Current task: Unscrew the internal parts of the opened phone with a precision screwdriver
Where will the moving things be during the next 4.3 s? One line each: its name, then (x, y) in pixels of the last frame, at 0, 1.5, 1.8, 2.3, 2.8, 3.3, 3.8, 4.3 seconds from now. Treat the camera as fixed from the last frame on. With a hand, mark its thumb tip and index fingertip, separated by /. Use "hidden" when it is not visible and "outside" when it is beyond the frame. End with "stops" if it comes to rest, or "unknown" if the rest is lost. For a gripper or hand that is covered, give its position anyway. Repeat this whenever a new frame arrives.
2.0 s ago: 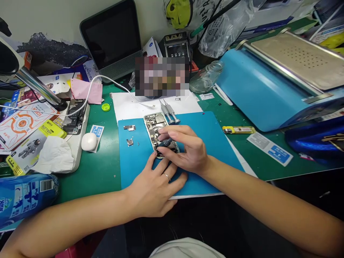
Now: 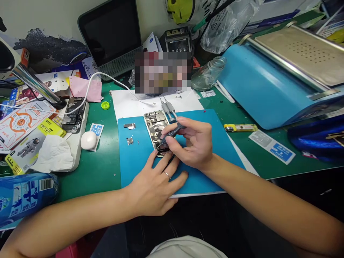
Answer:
dark gray precision screwdriver: (170, 134) (186, 125) (185, 125) (185, 125) (183, 124) stops
left hand: (181, 199)/(187, 172) (159, 150)/(158, 152) (160, 150)/(158, 151) (155, 153)/(159, 150) (175, 170)/(172, 165) (174, 171)/(168, 167) (174, 171)/(168, 165) (174, 171)/(169, 163)
right hand: (167, 138)/(176, 119) (179, 129)/(195, 111) (178, 130)/(193, 111) (178, 129)/(191, 111) (177, 128)/(188, 109) (175, 129)/(185, 110) (175, 130)/(183, 112) (174, 130)/(183, 111)

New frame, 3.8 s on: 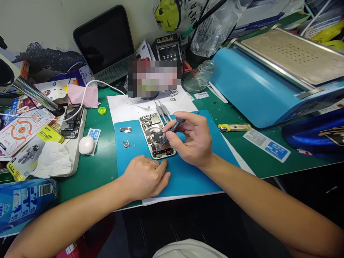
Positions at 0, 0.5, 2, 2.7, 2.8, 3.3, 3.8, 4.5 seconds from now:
left hand: (170, 174)/(164, 167) (170, 173)/(165, 165) (170, 174)/(167, 157) stops

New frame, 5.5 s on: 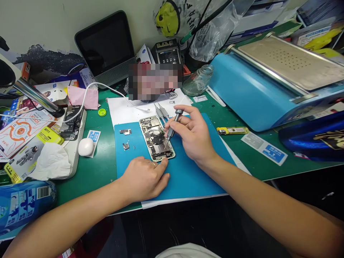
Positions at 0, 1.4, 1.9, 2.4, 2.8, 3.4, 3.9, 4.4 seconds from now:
dark gray precision screwdriver: (173, 128) (172, 120) (170, 123) (168, 124) stops
right hand: (170, 122)/(174, 109) (169, 126)/(165, 117) (168, 128)/(162, 122) (167, 129)/(161, 123) stops

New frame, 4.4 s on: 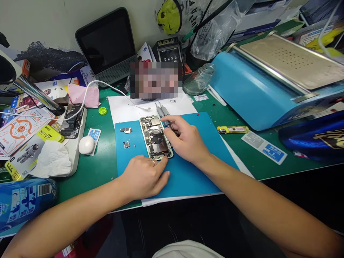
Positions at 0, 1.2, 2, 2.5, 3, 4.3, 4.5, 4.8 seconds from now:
dark gray precision screwdriver: (167, 123) (167, 123) (166, 124) (168, 123) (180, 131) (170, 112) stops
right hand: (166, 129)/(160, 123) (166, 129)/(160, 122) (166, 129)/(159, 123) (166, 129)/(160, 122) (178, 129)/(182, 119) (179, 117)/(169, 112) (180, 117)/(170, 112) (182, 117)/(171, 115)

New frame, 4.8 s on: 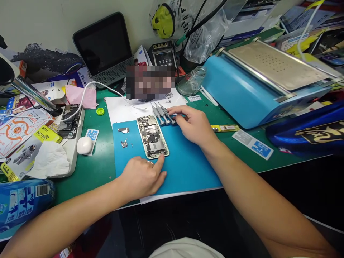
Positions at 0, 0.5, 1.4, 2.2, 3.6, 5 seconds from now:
silver-gray precision screwdriver: (161, 113) (161, 111) (209, 106) (190, 122) (163, 139) (151, 149)
left hand: (164, 173)/(162, 156) (164, 173)/(162, 156) (164, 173)/(162, 156) (164, 173)/(162, 156) (165, 175)/(160, 156) (166, 178)/(155, 159)
right hand: (177, 117)/(167, 114) (167, 123)/(168, 122) (227, 82)/(207, 101) (194, 112)/(182, 120) (164, 140)/(170, 124) (158, 150)/(161, 136)

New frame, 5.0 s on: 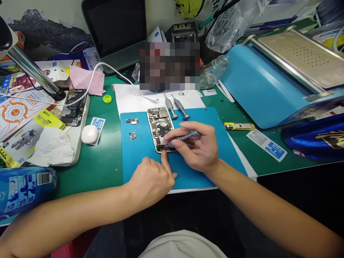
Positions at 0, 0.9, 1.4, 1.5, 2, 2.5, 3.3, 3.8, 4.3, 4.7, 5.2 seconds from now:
silver-gray precision screwdriver: (180, 138) (174, 144) (174, 144) (174, 144) (174, 143) (175, 142) (176, 141) (178, 139) (180, 138) stops
right hand: (171, 143)/(180, 127) (166, 149)/(175, 133) (171, 145)/(175, 130) (169, 147)/(173, 133) (168, 146)/(172, 133) (169, 146)/(177, 127) (168, 145)/(179, 125) (170, 143)/(180, 123) (172, 142)/(186, 122) (170, 141)/(182, 122) (171, 141)/(182, 122)

